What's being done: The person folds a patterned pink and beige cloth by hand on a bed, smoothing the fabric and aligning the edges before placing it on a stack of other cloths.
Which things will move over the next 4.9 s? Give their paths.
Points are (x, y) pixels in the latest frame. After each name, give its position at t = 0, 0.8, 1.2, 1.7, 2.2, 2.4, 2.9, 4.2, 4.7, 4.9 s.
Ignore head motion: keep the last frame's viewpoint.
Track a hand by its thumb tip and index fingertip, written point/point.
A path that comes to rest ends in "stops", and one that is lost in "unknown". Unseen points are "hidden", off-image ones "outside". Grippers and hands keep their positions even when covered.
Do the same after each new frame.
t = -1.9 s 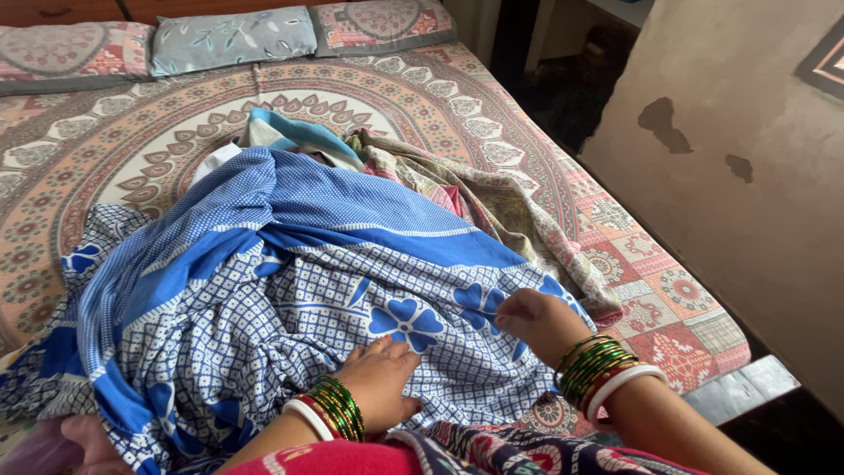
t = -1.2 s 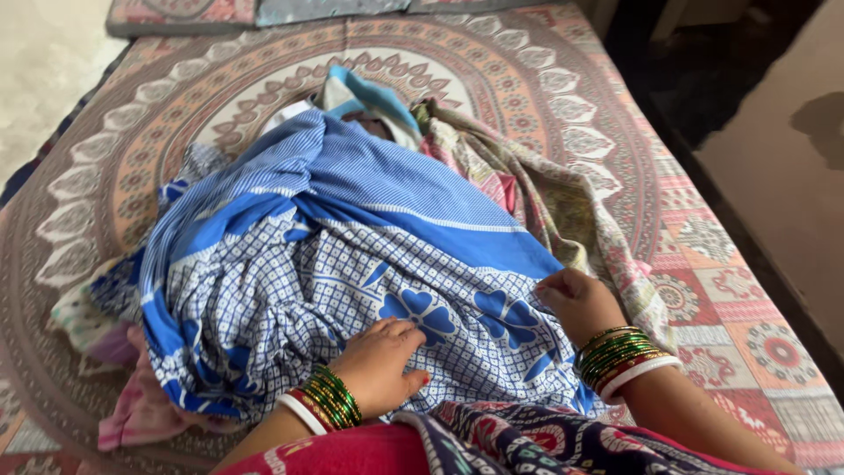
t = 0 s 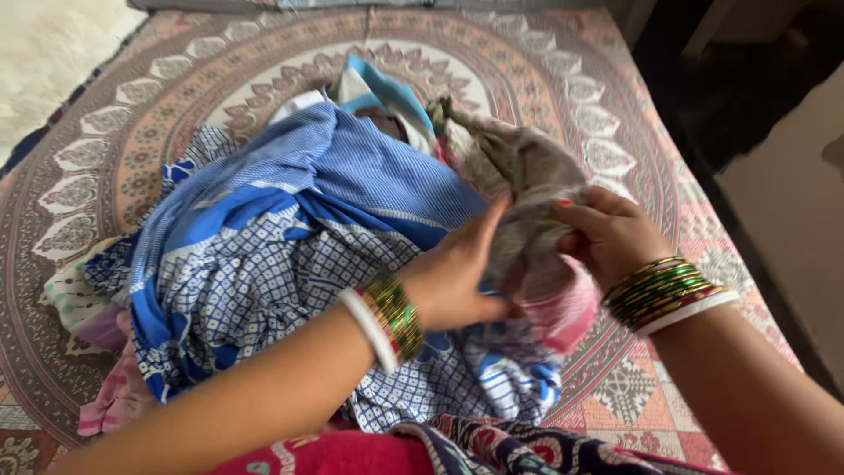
pink and beige patterned cloth: (541, 218) (603, 307) (517, 324) (771, 380) outside outside outside outside outside outside
left hand: (512, 309)/(499, 204) (439, 237)/(449, 212) (532, 428)/(556, 415) (571, 435)/(612, 348) outside outside (776, 472)/(791, 431) (792, 432)/(804, 423) outside (713, 462)/(741, 422)

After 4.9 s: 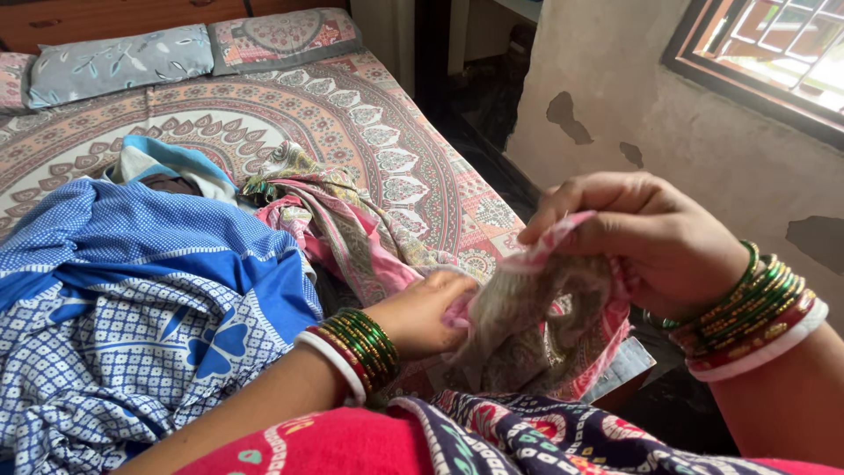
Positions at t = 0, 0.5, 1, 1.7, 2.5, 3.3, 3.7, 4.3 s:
pink and beige patterned cloth: (534, 323) (537, 329) (565, 341) (564, 308) (464, 287) (468, 329) (566, 418) outside
left hand: (463, 331)/(469, 295) (490, 318)/(518, 303) (495, 357)/(517, 335) (490, 331)/(501, 314) (390, 262)/(433, 226) (382, 316)/(361, 308) (425, 294)/(436, 280) (514, 368)/(486, 346)
right hand: (568, 225)/(543, 233) (621, 241)/(582, 236) (628, 253)/(591, 256) (611, 203)/(590, 197) (518, 222)/(478, 232) (567, 197)/(555, 195) outside outside

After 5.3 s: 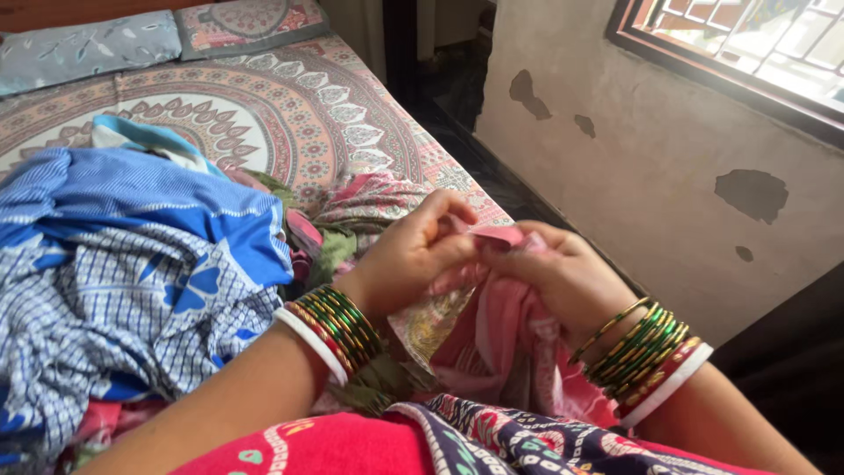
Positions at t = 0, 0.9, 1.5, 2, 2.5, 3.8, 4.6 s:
pink and beige patterned cloth: (481, 317) (507, 246) (491, 236) (602, 270) (602, 328) (599, 328) (588, 305)
olive green cloth: (330, 257) (204, 167) (337, 297) stops
left hand: (467, 247)/(471, 230) (259, 181)/(257, 180) (341, 218)/(330, 193) (526, 143)/(524, 160) (584, 245)/(576, 234) (543, 254)/(537, 233) (385, 235)/(338, 200)
right hand: (496, 251)/(486, 246) (679, 143)/(680, 141) (559, 115)/(547, 130) outside (666, 232)/(646, 213) (696, 268)/(689, 260) (803, 258)/(784, 237)

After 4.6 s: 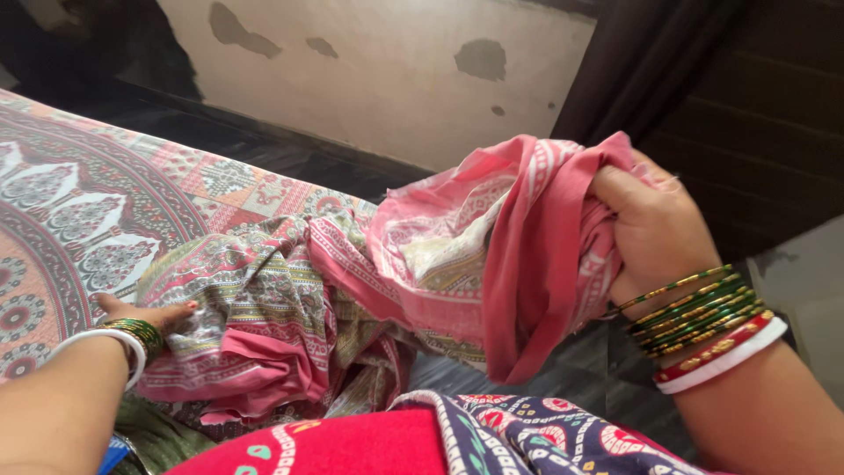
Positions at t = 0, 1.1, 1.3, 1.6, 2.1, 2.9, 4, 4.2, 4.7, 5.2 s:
pink and beige patterned cloth: (442, 270) (613, 327) outside outside (720, 398) (842, 463) outside outside outside outside
left hand: (190, 307)/(90, 301) (494, 317)/(500, 289) (536, 335)/(528, 252) (501, 407)/(496, 401) outside/(479, 399) outside/(421, 467) outside outside (738, 291)/(718, 237) (599, 432)/(552, 310)
right hand: (590, 172)/(571, 159) (825, 233)/(813, 218) (792, 377)/(763, 364) (760, 437)/(733, 433) outside unknown

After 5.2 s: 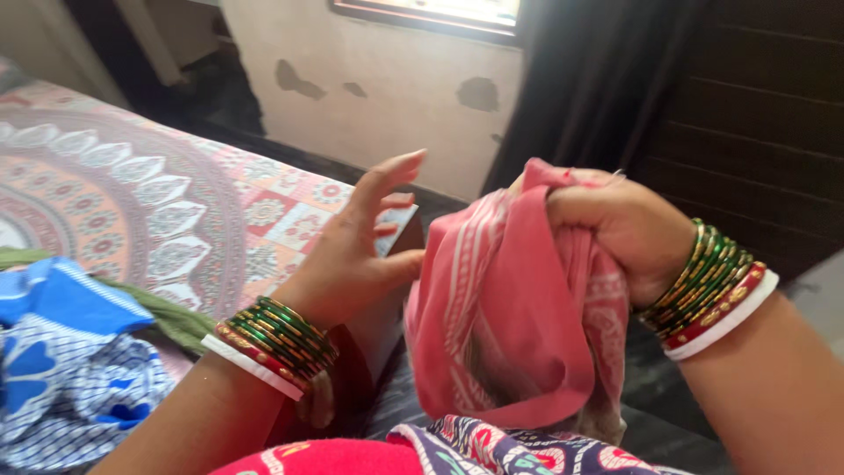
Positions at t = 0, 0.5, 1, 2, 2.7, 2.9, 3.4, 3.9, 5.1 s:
pink and beige patterned cloth: (514, 310) (384, 312) (330, 355) (359, 289) (386, 311) (397, 318) (401, 317) (391, 330) (355, 346)
left hand: (429, 245)/(409, 176) (134, 214)/(147, 222) (287, 277)/(296, 267) (142, 250)/(159, 248) (360, 240)/(369, 221) (359, 247)/(369, 241) (366, 261)/(383, 257) (375, 254)/(386, 245) (310, 264)/(334, 266)
right hand: (534, 206)/(515, 205) (556, 142)/(564, 154) (341, 287)/(339, 254) (508, 135)/(506, 146) (395, 226)/(395, 201) (405, 231)/(405, 232) (410, 221)/(413, 232) (397, 260)/(378, 226) (353, 290)/(348, 273)

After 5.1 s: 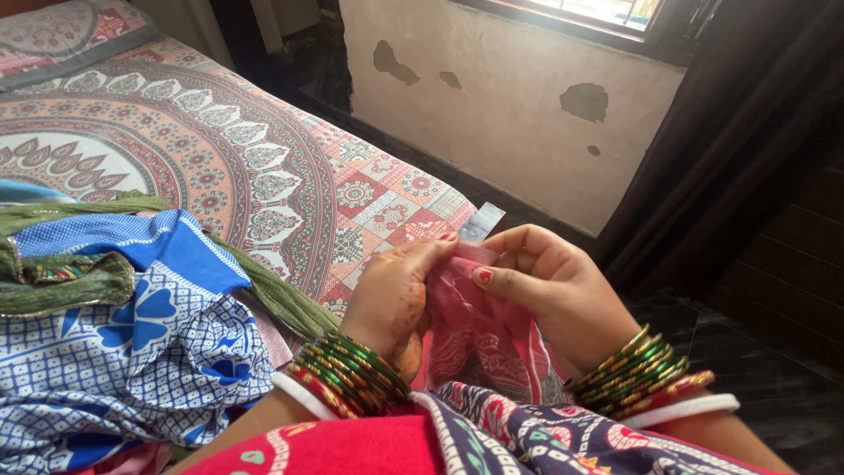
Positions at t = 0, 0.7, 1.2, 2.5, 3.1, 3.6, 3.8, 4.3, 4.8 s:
pink and beige patterned cloth: (477, 330) (484, 342) (476, 342) (396, 281) (410, 298) (395, 303) (381, 301) (385, 307) (479, 341)
left hand: (441, 238)/(463, 244) (470, 280)/(488, 279) (433, 269)/(450, 278) (275, 52)/(280, 70) (198, 139)/(208, 155) (185, 155)/(194, 161) (176, 157)/(185, 162) (176, 169)/(184, 177) (459, 282)/(471, 265)
right hand: (488, 273)/(480, 254) (499, 285)/(491, 268) (484, 286)/(472, 274) (492, 330)/(469, 311) (543, 278)/(528, 268) (530, 281)/(523, 278) (530, 296)/(511, 286) (521, 262)/(514, 268) (452, 260)/(461, 275)

